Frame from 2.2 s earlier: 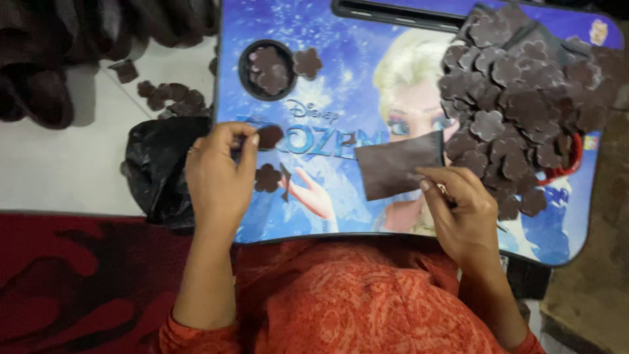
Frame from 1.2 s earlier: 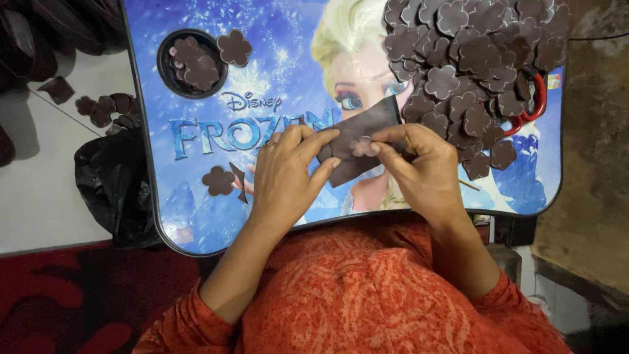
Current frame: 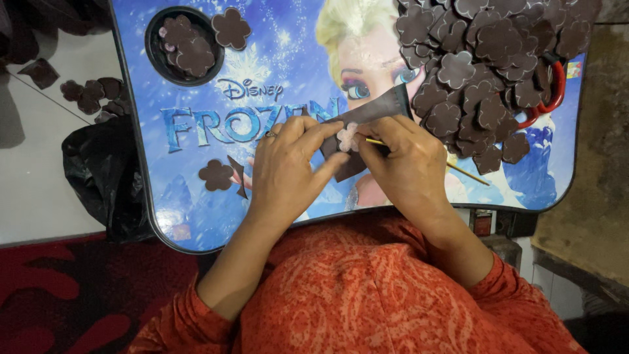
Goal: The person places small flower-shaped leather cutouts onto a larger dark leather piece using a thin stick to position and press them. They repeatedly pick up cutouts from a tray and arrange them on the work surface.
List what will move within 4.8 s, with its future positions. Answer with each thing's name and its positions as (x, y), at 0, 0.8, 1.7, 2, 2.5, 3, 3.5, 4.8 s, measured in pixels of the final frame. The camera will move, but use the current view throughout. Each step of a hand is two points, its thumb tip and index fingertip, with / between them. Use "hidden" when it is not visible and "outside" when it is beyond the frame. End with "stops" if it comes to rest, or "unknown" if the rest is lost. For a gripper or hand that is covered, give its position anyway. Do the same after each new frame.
thin yellow stick: (428, 160) (437, 165) (438, 165) (436, 164) (436, 163) (445, 169) (426, 167) (398, 156)
left hand: (343, 160)/(338, 127) (344, 151)/(339, 128) (345, 154)/(340, 128) (345, 153)/(340, 128) (344, 154)/(354, 131) (335, 163)/(354, 133) (346, 176)/(353, 137) (344, 179)/(349, 140)
right hand: (359, 137)/(367, 131) (369, 152)/(371, 128) (367, 146)/(371, 130) (369, 144)/(371, 128) (369, 144)/(372, 128) (405, 151)/(401, 142) (369, 157)/(365, 156) (355, 143)/(352, 144)

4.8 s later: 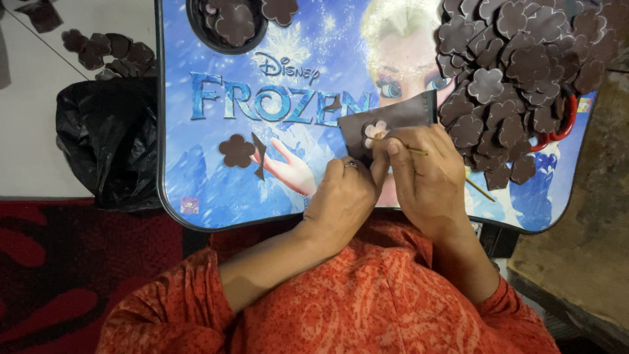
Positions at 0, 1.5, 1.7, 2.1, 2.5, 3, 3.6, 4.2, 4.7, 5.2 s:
thin yellow stick: (432, 160) (448, 150) (450, 153) (450, 153) (447, 161) (454, 162) (449, 170) (450, 170) (445, 171) (444, 169)
left hand: (361, 177)/(375, 139) (364, 173)/(375, 137) (365, 173)/(376, 135) (367, 173)/(380, 133) (365, 174)/(378, 134) (370, 164)/(380, 136) (383, 144)/(377, 142) (371, 142)/(375, 140) stops
right hand: (392, 141)/(386, 142) (411, 121)/(408, 125) (413, 126)/(413, 130) (419, 133)/(417, 137) (413, 143)/(412, 148) (423, 146)/(420, 151) (412, 155)/(414, 158) (413, 155)/(412, 160) (395, 155)/(394, 158) (401, 153)/(402, 155)

